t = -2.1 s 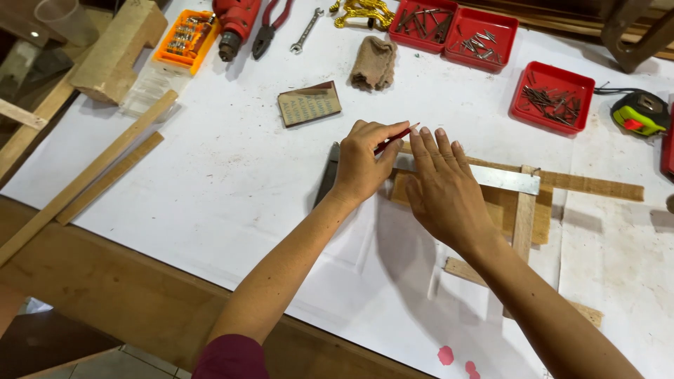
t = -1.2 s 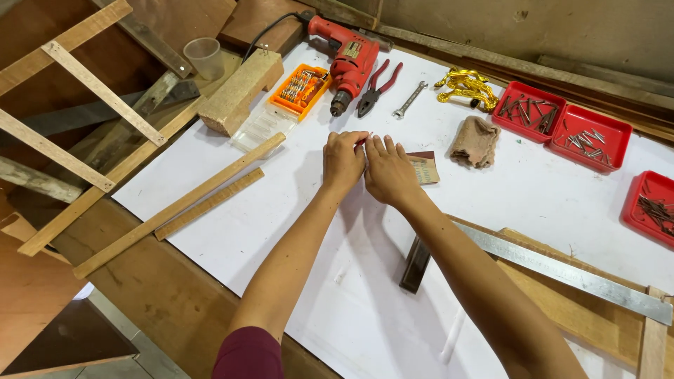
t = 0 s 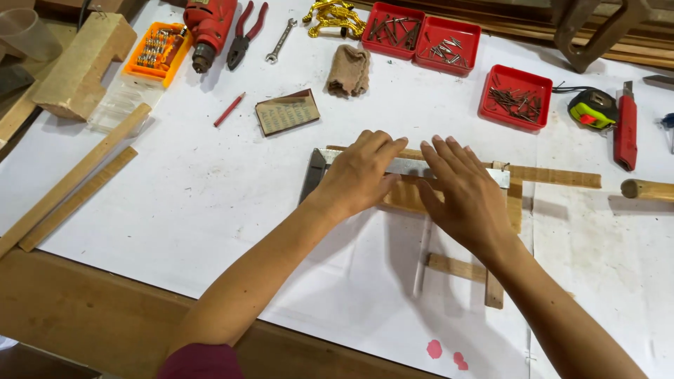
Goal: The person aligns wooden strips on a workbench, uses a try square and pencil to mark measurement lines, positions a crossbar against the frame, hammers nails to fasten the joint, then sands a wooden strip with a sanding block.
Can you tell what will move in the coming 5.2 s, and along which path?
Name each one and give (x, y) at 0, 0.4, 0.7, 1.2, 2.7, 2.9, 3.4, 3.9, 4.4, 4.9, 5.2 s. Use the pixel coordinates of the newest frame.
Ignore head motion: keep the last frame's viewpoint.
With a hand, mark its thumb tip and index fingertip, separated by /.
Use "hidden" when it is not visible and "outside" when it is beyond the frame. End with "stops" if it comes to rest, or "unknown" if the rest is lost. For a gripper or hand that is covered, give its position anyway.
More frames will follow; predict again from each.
metal try square: (402, 166) (416, 163) (414, 161) (414, 163) (319, 138) (320, 138) (243, 102) (232, 102) (217, 117) stops
T-shaped wooden strip frame: (482, 168) (482, 168) (482, 168) (482, 168) (328, 124) (321, 121) (312, 108) (312, 108) (312, 108) (344, 115) (379, 118)
left hand: (395, 179)/(403, 141) (404, 183)/(407, 156) (403, 179)/(403, 157) (398, 159)/(402, 153) (293, 148)/(306, 131) (297, 145)/(306, 134) (223, 115)/(229, 101) (221, 113)/(219, 97) (289, 120)/(292, 92) (329, 129)/(342, 116) (353, 129)/(369, 118)
right hand: (420, 183)/(425, 144) (434, 187)/(442, 157) (433, 183)/(439, 159) (445, 170)/(438, 159) (359, 145)/(328, 127) (363, 143)/(328, 123) (273, 101)/(245, 88) (259, 98)/(233, 86) (328, 92)/(323, 77) (384, 130)/(382, 122) (413, 135)/(413, 119)

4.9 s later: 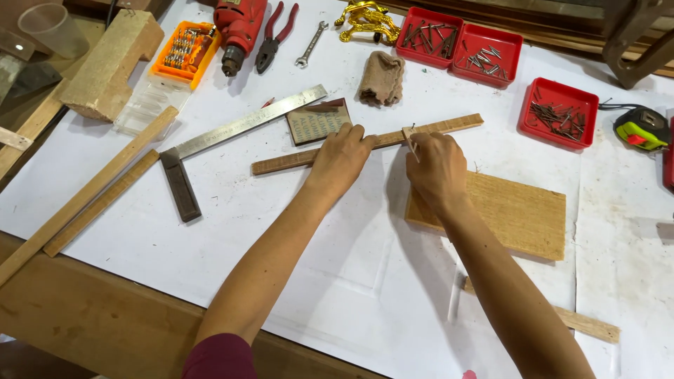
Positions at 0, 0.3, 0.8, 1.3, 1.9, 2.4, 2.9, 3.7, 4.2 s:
T-shaped wooden strip frame: (377, 141) (415, 147) (514, 206) (528, 227) (491, 205) stops
short wooden crossbar strip: (558, 316) (558, 316) (558, 316) (558, 316) (564, 320) (609, 317) (652, 308) (449, 247) (424, 264)
left hand: (357, 150)/(371, 138) (383, 153)/(401, 143) (473, 205)/(494, 197) (497, 229)/(521, 222) (576, 332)/(568, 333) (639, 334)/(633, 337) outside (471, 265)/(467, 243) (448, 255)/(441, 228)
right hand: (415, 154)/(413, 146) (448, 164)/(448, 147) (544, 234)/(559, 214) (571, 263)/(579, 252) (616, 349)/(609, 333) outside outside (494, 264)/(483, 238) (466, 267)/(453, 238)

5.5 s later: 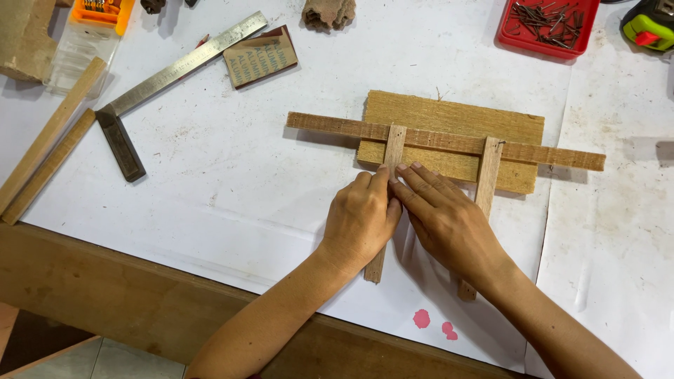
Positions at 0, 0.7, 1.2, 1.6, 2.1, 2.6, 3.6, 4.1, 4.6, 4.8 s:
short wooden crossbar strip: (385, 203) (381, 180) stops
left hand: (394, 196)/(383, 169) (477, 141)/(491, 115) (589, 40)/(617, 24) outside outside outside outside outside outside outside
right hand: (411, 208)/(395, 179) (536, 159)/(536, 124) (633, 61)/(636, 16) (608, 1)/outside outside outside outside outside outside outside

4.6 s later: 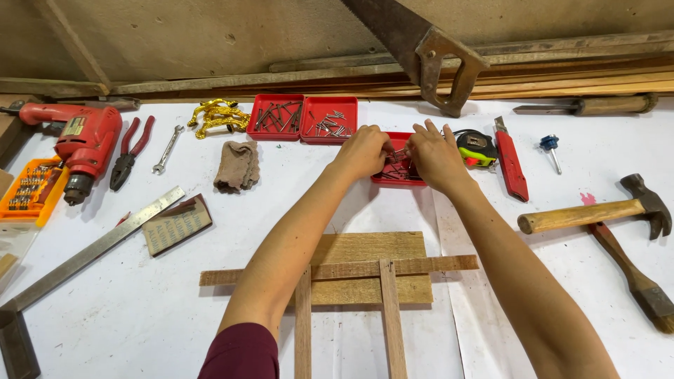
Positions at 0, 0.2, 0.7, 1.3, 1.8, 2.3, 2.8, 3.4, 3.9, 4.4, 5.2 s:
small nail: hidden hidden (408, 156) (464, 217) (570, 243) (649, 228) (637, 230) (584, 192) (386, 226) (315, 271) (311, 268)
claw hammer with wooden handle: (597, 212) (597, 212) (597, 212) (597, 212) (597, 212) (582, 215) (572, 214) (561, 173) (367, 211) (297, 248) (304, 255)
left hand: (382, 153)/(388, 151) (395, 157)/(392, 153) (405, 162)/(399, 159) (454, 210)/(455, 211) (557, 245)/(552, 234) (619, 227)/(624, 216) (603, 223)/(614, 200) (588, 191)/(562, 179) (379, 229)/(364, 217) (299, 284)/(289, 266) (302, 293)/(290, 272)
right hand: (411, 150)/(413, 148) (413, 151)/(412, 148) (414, 161)/(416, 154) (477, 215)/(474, 209) (580, 244)/(574, 235) (655, 233)/(650, 224) (645, 236)/(640, 227) (589, 200)/(587, 192) (393, 230)/(390, 223) (321, 270)/(316, 263) (322, 271)/(314, 262)

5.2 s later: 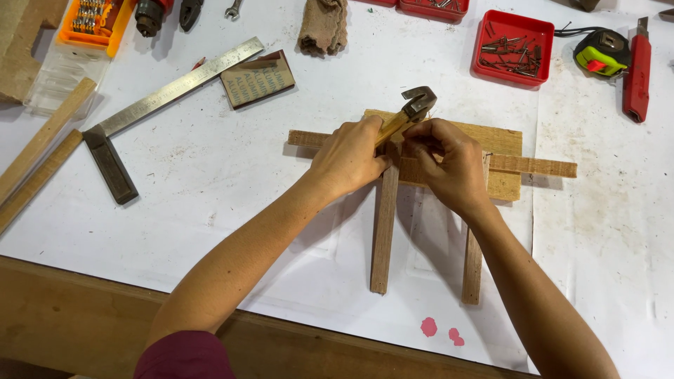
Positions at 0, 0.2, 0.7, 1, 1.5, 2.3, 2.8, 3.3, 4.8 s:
small nail: (404, 140) (411, 139) (405, 141) (401, 141) (399, 144) (396, 151) (398, 156) stops
claw hammer with wooden handle: (388, 128) (388, 130) (387, 130) (388, 131) (389, 132) (388, 137) (378, 143) (377, 155) (372, 151)
left hand: (386, 166)/(374, 142) (384, 164)/(375, 142) (385, 165)/(374, 143) (383, 166)/(375, 144) (381, 166)/(375, 144) (382, 168)/(374, 150) (388, 158)/(382, 126) (383, 169)/(377, 137) (381, 164)/(372, 133)
right hand: (416, 146)/(409, 134) (422, 142)/(419, 133) (418, 147)/(412, 134) (414, 148)/(407, 133) (411, 144)/(407, 134) (410, 152)/(417, 134) (405, 152)/(425, 134) (409, 151)/(429, 134) (407, 158)/(426, 114)

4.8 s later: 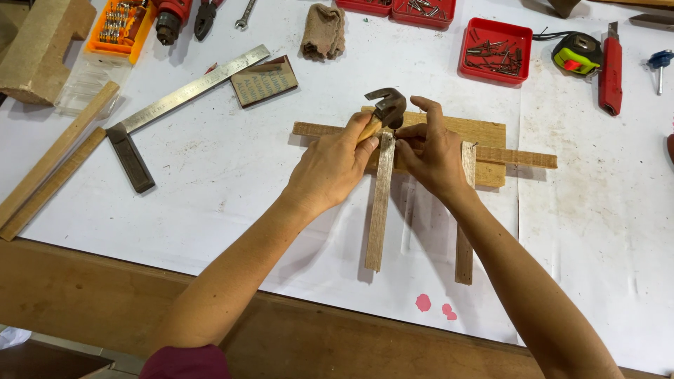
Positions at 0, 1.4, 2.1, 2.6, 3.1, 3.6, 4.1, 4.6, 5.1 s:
claw hammer with wooden handle: (368, 130) (369, 134) (375, 142) (371, 135) (372, 141) stops
left hand: (375, 138)/(367, 115) (378, 145)/(372, 111) (377, 159)/(371, 124) (380, 150)/(373, 110) (377, 157)/(371, 120) (376, 160)/(370, 127) (379, 155)/(371, 121) (378, 160)/(373, 130) (381, 154)/(373, 136)
right hand: (399, 141)/(415, 100) (383, 153)/(409, 108) (388, 148)/(413, 109) (387, 148)/(413, 110) (386, 150)/(413, 111) (386, 148)/(413, 111) (386, 150)/(413, 112) (387, 150)/(408, 115) (402, 145)/(411, 104)

